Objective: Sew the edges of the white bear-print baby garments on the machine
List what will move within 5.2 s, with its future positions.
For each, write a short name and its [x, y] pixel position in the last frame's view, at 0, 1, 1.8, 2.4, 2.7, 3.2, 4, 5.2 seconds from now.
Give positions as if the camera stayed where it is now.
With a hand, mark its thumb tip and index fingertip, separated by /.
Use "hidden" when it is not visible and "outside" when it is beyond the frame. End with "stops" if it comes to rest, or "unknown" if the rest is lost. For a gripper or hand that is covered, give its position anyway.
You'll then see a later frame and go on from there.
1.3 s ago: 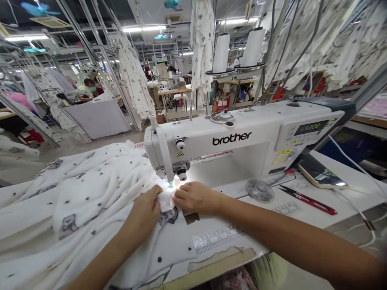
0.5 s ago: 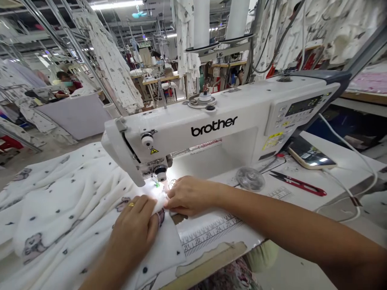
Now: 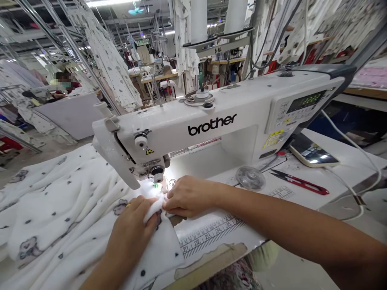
large white bear-print garment: [73, 217] [70, 216] [62, 212] [61, 212] [58, 213] [58, 209] [56, 211] [55, 210]
left hand: [153, 210]/[158, 203] [148, 218]/[165, 206] [144, 199]/[159, 194] [138, 214]/[141, 200] [138, 225]/[151, 217] [151, 221]/[161, 208] [154, 214]/[163, 215] [153, 214]/[163, 211]
right hand: [171, 211]/[176, 210] [168, 210]/[173, 207] [163, 205]/[163, 199] [170, 242]/[177, 233] [171, 242]/[177, 232] [169, 244]/[177, 231] [167, 226]/[171, 218] [166, 213]/[164, 208]

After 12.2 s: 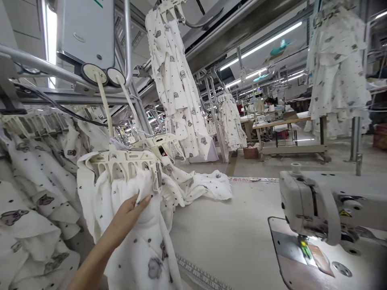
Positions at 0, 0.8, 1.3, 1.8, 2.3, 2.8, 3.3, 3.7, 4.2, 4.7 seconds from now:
small ruffled bear-print fabric piece: [138, 222] [229, 268] outside outside [282, 287] [293, 289] outside [287, 288] [288, 278] [286, 276]

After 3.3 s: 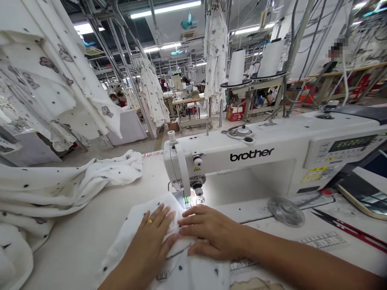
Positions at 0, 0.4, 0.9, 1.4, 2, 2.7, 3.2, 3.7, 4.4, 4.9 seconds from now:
small ruffled bear-print fabric piece: [166, 250] [166, 242] [167, 235] [166, 234] [164, 235] [163, 241] [164, 238] [163, 239] [160, 239] [155, 247]
left hand: [173, 231]/[176, 212] [173, 222]/[181, 204] [178, 211]/[188, 213] [178, 216]/[190, 214] [176, 210]/[189, 204] [175, 202]/[184, 203] [174, 206]/[189, 206] [172, 206]/[188, 207] [169, 202]/[186, 197] [146, 250]/[154, 234]
right hand: [188, 257]/[179, 236] [188, 246]/[186, 230] [204, 267]/[196, 253] [194, 232]/[191, 222] [194, 223]/[192, 214] [195, 220]/[192, 209] [196, 224]/[191, 212] [195, 221]/[190, 210] [193, 222]/[192, 218] [194, 266]/[188, 244]

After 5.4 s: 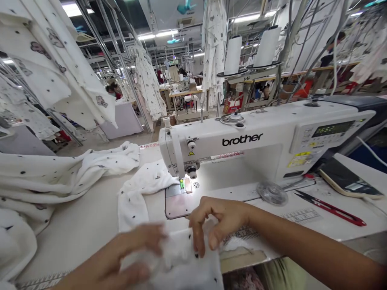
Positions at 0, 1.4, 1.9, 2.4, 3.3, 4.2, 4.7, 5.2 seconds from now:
small ruffled bear-print fabric piece: [160, 242] [155, 217] [153, 217] [156, 211] [156, 208] [152, 207] [149, 210] [165, 231]
left hand: [140, 264]/[150, 248] [168, 198]/[173, 188] [171, 200]/[185, 191] [174, 199]/[184, 188] [173, 198]/[185, 197] [167, 193]/[183, 186] [129, 192]/[126, 194] [165, 274]/[170, 250]
right hand: [209, 255]/[205, 254] [185, 220]/[183, 219] [184, 209]/[184, 199] [189, 207]/[187, 201] [190, 207]/[190, 202] [190, 201]/[189, 196] [185, 216]/[178, 203] [181, 235]/[173, 224]

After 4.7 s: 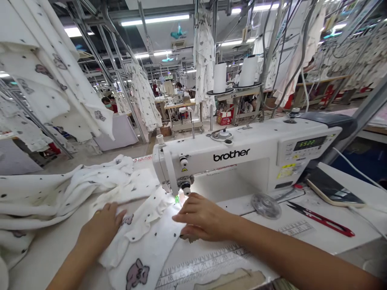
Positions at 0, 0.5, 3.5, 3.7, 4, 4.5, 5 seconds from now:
small ruffled bear-print fabric piece: [142, 230] [159, 253] [172, 224] stops
large white bear-print garment: hidden hidden [77, 279] [113, 268] [113, 260] [123, 251] [102, 251]
left hand: [121, 210]/[118, 213] outside/[165, 277] outside [101, 213]/[94, 208] [140, 201]/[146, 196] [167, 223]/[174, 221] [135, 196]/[133, 203]
right hand: [180, 235]/[173, 221] [177, 258]/[168, 245] [184, 231]/[173, 226] [184, 230]/[177, 231] [182, 229]/[176, 228] [182, 228]/[183, 225] outside/[130, 269]

